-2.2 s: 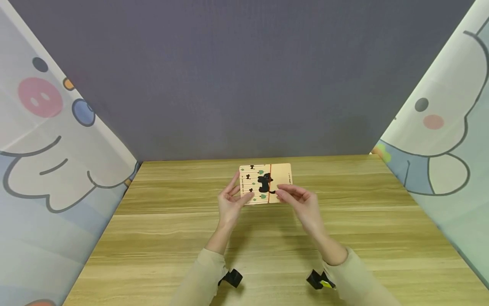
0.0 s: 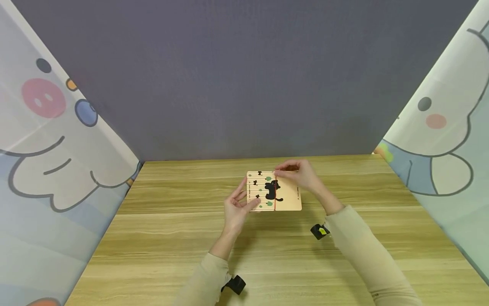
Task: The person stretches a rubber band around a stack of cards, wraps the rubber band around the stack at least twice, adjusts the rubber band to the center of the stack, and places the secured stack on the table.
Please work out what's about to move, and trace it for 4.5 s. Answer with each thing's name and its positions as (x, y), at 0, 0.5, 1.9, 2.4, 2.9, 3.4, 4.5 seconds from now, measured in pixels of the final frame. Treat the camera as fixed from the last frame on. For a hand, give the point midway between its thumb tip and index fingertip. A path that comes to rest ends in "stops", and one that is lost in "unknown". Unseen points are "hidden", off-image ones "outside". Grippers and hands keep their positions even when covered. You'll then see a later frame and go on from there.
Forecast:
stack of cream cards with black cat picture: (274, 190) (277, 193) (269, 190) (267, 189) (264, 192) (261, 194) (261, 199)
red rubber band: (275, 190) (276, 193) (268, 190) (266, 189) (263, 192) (261, 194) (261, 199)
left hand: (252, 191) (255, 192) (247, 191) (245, 191) (243, 192) (242, 195) (245, 200)
right hand: (276, 174) (275, 176) (295, 174) (294, 184) (288, 187) (282, 190) (281, 197)

